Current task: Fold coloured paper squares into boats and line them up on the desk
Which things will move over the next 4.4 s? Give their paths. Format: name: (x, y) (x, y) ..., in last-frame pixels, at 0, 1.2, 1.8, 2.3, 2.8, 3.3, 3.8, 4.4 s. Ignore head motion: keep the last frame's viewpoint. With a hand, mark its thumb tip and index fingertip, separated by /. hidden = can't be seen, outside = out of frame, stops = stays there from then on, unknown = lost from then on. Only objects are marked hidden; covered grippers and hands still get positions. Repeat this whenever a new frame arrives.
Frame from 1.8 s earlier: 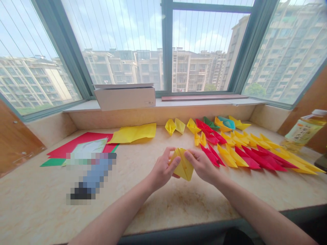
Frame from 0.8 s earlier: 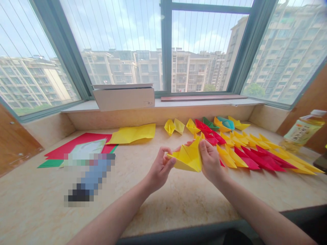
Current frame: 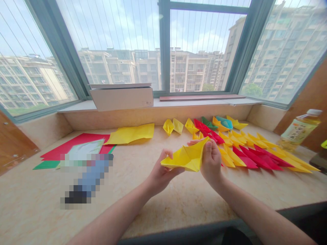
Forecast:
yellow paper boat: (187, 157) (176, 153) (176, 160) (172, 157) (170, 158) (165, 155) (163, 157) (162, 154)
left hand: (184, 168)/(173, 160) (171, 162)/(167, 158) (176, 169)/(179, 158) (175, 159)/(176, 158) (173, 158)/(182, 155) (172, 158)/(180, 151) (165, 155)/(171, 149) (166, 151)/(170, 149)
right hand: (208, 142)/(198, 144) (182, 162)/(179, 163) (179, 162)/(182, 158) (175, 162)/(177, 165) (173, 163)/(170, 162) (171, 165)/(169, 173) (169, 173)/(166, 180) (168, 171)/(171, 181)

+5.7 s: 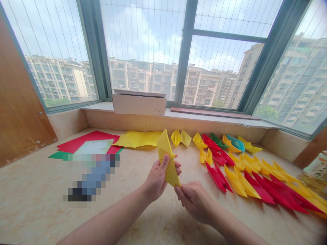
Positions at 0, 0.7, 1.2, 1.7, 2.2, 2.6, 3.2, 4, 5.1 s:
yellow paper boat: (168, 160) (181, 178) (191, 180) (186, 176) (184, 177) (182, 177) (182, 170) (180, 175) (182, 176)
left hand: (169, 154)/(175, 156) (189, 184)/(188, 192) (184, 188)/(179, 194) (178, 179)/(173, 182) (179, 183)/(172, 184) (179, 183)/(175, 183) (181, 167)/(180, 159) (187, 169)/(192, 168) (186, 169)/(187, 173)
right hand: (175, 189)/(182, 205) (193, 172)/(192, 188) (190, 181)/(188, 188) (196, 185)/(190, 188) (205, 185)/(196, 193) (199, 179)/(195, 192) (202, 167)/(190, 163) (189, 176)/(183, 162) (187, 183)/(183, 173)

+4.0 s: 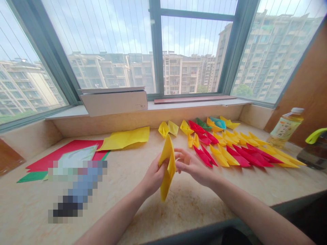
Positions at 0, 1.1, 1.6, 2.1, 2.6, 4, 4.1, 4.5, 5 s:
yellow paper boat: (168, 165) (169, 166) (174, 169) (176, 166) (176, 167) (169, 175) (169, 177) stops
left hand: (173, 158)/(179, 155) (171, 159)/(174, 162) (174, 165)/(177, 167) (183, 174)/(179, 156) (175, 166)/(178, 154) (174, 160)/(179, 160) (176, 161)/(180, 157) (178, 165)/(180, 161) (177, 164)/(182, 160)
right hand: (175, 165)/(170, 153) (174, 171)/(171, 162) (177, 161)/(177, 168) (179, 160)/(179, 166) (178, 160)/(180, 166) (181, 151)/(172, 152) (181, 150)/(172, 151) (177, 155)/(171, 154) (182, 153)/(174, 151)

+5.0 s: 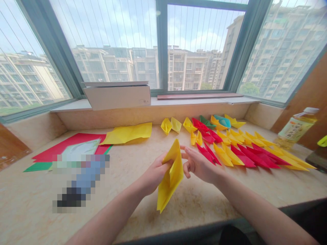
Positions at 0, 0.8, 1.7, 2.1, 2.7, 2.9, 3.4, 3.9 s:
yellow paper boat: (171, 175) (168, 162) (172, 164) (174, 169) (175, 171) (170, 160) (155, 147) (163, 152)
left hand: (180, 160)/(184, 157) (170, 152)/(174, 148) (174, 159)/(176, 150) (181, 171)/(181, 152) (170, 152)/(181, 154) (171, 154)/(174, 150) (157, 147)/(156, 142) (152, 146)/(152, 140)
right hand: (185, 150)/(177, 148) (181, 157)/(175, 149) (187, 159)/(176, 158) (181, 168)/(172, 162) (181, 166)/(170, 161) (179, 153)/(171, 151) (170, 177)/(166, 157) (172, 169)/(173, 163)

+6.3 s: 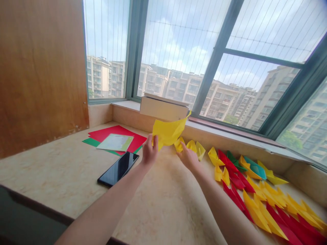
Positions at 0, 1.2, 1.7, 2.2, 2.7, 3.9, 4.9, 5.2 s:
creased yellow paper sheet: (169, 131) (204, 173) (200, 174) (203, 174) (202, 169) (199, 178) stops
left hand: (157, 137)/(157, 140) (189, 161)/(186, 155) (186, 161)/(185, 161) (186, 164)/(184, 155) (185, 161)/(177, 147) (185, 164)/(183, 154) (191, 172)/(191, 166) (192, 170)/(191, 164)
right hand: (180, 153)/(182, 144) (220, 171)/(212, 164) (217, 170)/(209, 171) (218, 169)/(215, 162) (216, 171)/(213, 160) (216, 172)/(211, 167) (215, 176)/(210, 167) (214, 179)/(207, 167)

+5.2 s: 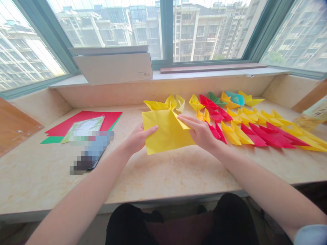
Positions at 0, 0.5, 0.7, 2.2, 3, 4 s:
creased yellow paper sheet: (168, 131) (170, 145) (169, 149) (177, 157) (166, 120) (168, 122)
left hand: (160, 127)/(162, 121) (163, 138)/(167, 136) (165, 141)/(169, 143) (171, 142)/(171, 145) (168, 133)/(170, 123) (176, 138)/(179, 131)
right hand: (186, 126)/(177, 118) (180, 133)/(175, 131) (181, 138)/(171, 135) (179, 132)/(177, 129) (176, 133)/(175, 133) (176, 127)/(177, 127)

